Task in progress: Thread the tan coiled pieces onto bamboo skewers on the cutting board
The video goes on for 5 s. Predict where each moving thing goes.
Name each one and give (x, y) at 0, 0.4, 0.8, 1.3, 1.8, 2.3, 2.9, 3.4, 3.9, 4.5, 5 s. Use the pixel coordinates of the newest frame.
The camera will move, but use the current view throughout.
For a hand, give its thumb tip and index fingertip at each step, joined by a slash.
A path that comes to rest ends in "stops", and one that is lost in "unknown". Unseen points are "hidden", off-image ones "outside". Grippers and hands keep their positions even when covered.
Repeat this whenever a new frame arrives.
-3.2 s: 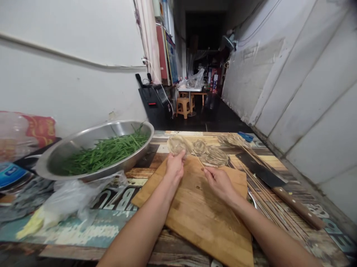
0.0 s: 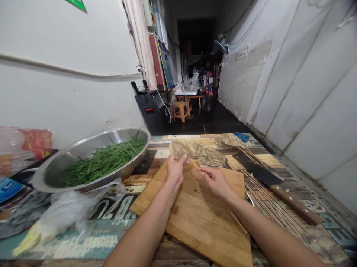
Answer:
tan coiled piece: (179, 149) (179, 150) (181, 150) (183, 150) (184, 152) (184, 152) (183, 152) (185, 155) (187, 157) (187, 157) (191, 159)
left hand: (188, 155)/(182, 153) (187, 154)/(181, 153) (188, 154)/(182, 154) (188, 156)/(184, 154) (190, 156)/(186, 155) (190, 156)/(187, 156) (191, 156)/(186, 154) (188, 157)/(186, 156) (188, 159)/(187, 159) (193, 161)/(190, 160) (199, 162)/(196, 162)
right hand: (202, 173)/(194, 170) (202, 173)/(193, 170) (202, 173)/(193, 171) (202, 172)/(197, 173) (201, 175)/(197, 180) (201, 170)/(197, 172) (202, 172)/(196, 173) (202, 169)/(198, 170) (202, 170)/(198, 174) (202, 171)/(200, 175) (203, 169)/(201, 172)

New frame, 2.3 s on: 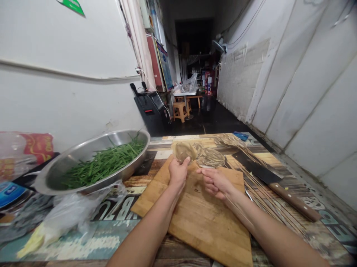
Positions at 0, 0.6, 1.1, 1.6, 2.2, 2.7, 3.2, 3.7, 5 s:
tan coiled piece: (184, 152) (183, 152) (184, 156) (186, 158) (186, 158) (190, 160) (191, 160) (193, 160) (193, 163)
left hand: (190, 157)/(186, 156) (191, 157)/(186, 155) (187, 157)/(185, 156) (188, 159)/(187, 159) (192, 161)/(189, 160) (199, 162)/(195, 162) (193, 157)/(191, 155) (193, 158)/(191, 157) (189, 154)/(188, 155)
right hand: (201, 170)/(197, 172) (202, 171)/(196, 173) (201, 169)/(197, 170) (202, 170)/(198, 174) (202, 171)/(199, 175) (202, 169)/(200, 171) (203, 168)/(201, 172) (205, 170)/(202, 174) (203, 171)/(205, 179)

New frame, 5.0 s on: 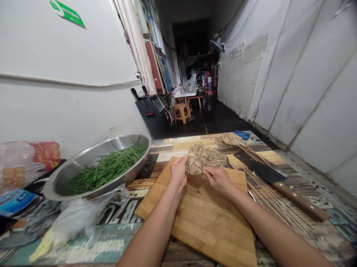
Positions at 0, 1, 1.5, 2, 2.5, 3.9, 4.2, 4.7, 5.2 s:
tan coiled piece: (194, 165) (197, 160) (192, 161) (192, 165) (191, 166) (183, 174) (183, 178) (188, 181) (186, 181)
bamboo skewer: (216, 182) (219, 179) (217, 180) (217, 180) (216, 180) (212, 194) (213, 198) (212, 200) (217, 202)
left hand: (190, 156)/(188, 157) (196, 156)/(196, 155) (187, 153)/(187, 153) (190, 156)/(189, 156) (188, 159)/(189, 156) (189, 184)/(194, 173) (190, 186)/(196, 178) (191, 190)/(192, 175) (191, 195)/(190, 176)
right hand: (204, 172)/(206, 180) (206, 166)/(209, 175) (204, 170)/(199, 172) (206, 172)/(201, 177) (205, 173)/(202, 179) (204, 190)/(203, 193) (210, 199)/(207, 200) (209, 198)/(207, 197) (215, 204)/(208, 198)

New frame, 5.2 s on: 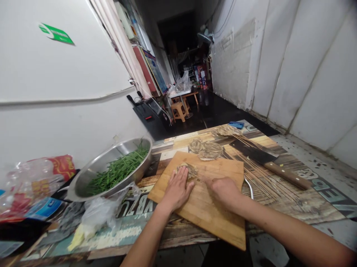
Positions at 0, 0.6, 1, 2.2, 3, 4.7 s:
tan coiled piece: (187, 173) (188, 173) (188, 158) (189, 159) (190, 172) (190, 174)
bamboo skewer: (215, 186) (216, 186) (213, 191) (214, 194) (216, 188) (215, 193)
left hand: (193, 183)/(190, 168) (193, 183)/(193, 169) (185, 169)/(194, 175) (198, 168)/(198, 177) (187, 172)/(189, 165) (176, 161)/(177, 154)
right hand: (214, 188)/(208, 184) (212, 185)/(207, 183) (208, 184)/(205, 187) (212, 189)/(205, 191) (213, 185)/(214, 188) (216, 196)/(212, 194)

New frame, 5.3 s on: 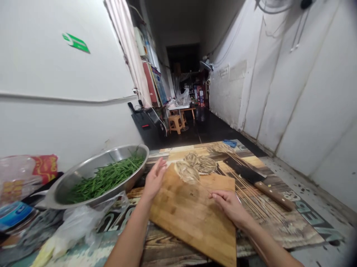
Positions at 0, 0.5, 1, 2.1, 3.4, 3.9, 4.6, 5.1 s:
tan coiled piece: (187, 173) (185, 181) (222, 145) (219, 149) stops
bamboo skewer: (215, 197) (212, 200) (240, 159) (239, 161) hidden hidden hidden hidden
tan coiled piece: (191, 159) (191, 159) (191, 159) (191, 159) hidden hidden (178, 155) (169, 159)
bamboo skewer: hidden hidden hidden hidden hidden hidden (258, 177) (195, 185)
left hand: (165, 166)/(162, 158) (171, 170)/(172, 167) (176, 180)/(172, 171) (187, 171)/(184, 166) unknown
right hand: (212, 195)/(209, 200) (211, 200)/(208, 203) (237, 155)/(236, 158) (248, 191)/(244, 191) (242, 188)/(242, 190) unknown

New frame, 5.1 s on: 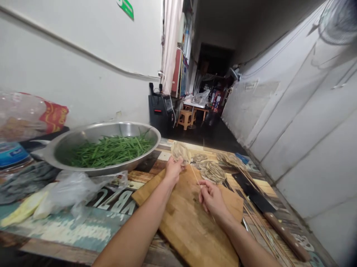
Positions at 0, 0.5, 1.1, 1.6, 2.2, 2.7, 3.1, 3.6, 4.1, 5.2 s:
tan coiled piece: (181, 153) (190, 156) (190, 155) (191, 155) (191, 155) (190, 155) (194, 157) (196, 158) (194, 160) (194, 164)
bamboo skewer: (202, 191) (208, 202) (210, 203) (210, 205) (211, 206) (211, 206) (211, 206) (211, 206) (213, 203) (215, 201)
left hand: (185, 158)/(180, 155) (194, 162)/(189, 156) (194, 160)/(189, 158) (195, 160)/(190, 157) (195, 160)/(190, 156) (193, 160)/(189, 155) (195, 161)/(191, 157) (196, 163)/(193, 160) (197, 163)/(192, 159) (196, 165)/(195, 163)

